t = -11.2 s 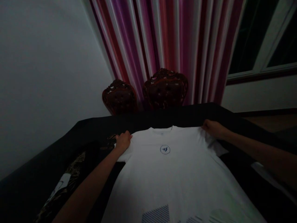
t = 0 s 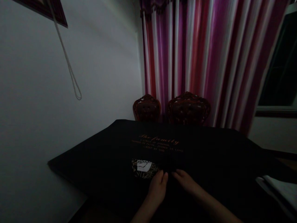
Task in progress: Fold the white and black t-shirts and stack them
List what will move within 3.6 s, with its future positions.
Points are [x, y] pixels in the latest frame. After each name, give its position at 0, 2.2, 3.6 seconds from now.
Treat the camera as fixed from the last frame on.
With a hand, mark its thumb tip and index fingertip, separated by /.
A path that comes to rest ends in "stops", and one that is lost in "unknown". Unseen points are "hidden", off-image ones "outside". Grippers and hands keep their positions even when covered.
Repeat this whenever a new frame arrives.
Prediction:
black printed t-shirt: [153, 167] [202, 127] [195, 152]
left hand: [166, 172]/[168, 174] [144, 83]/[137, 88] [169, 130]/[165, 125]

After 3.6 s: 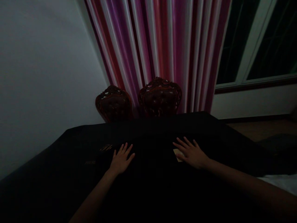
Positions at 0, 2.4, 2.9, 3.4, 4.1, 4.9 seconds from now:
black printed t-shirt: [155, 177] [155, 194] [135, 201] [133, 206] [136, 181] [134, 189]
right hand: [177, 154]/[174, 144] [153, 111]/[152, 115] [106, 139]/[110, 139] [115, 155]/[117, 153] [110, 171]/[120, 157] [115, 168]/[122, 155]

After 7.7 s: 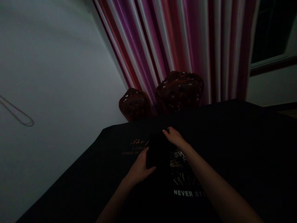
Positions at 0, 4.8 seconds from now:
left hand: [153, 168]/[149, 149] outside

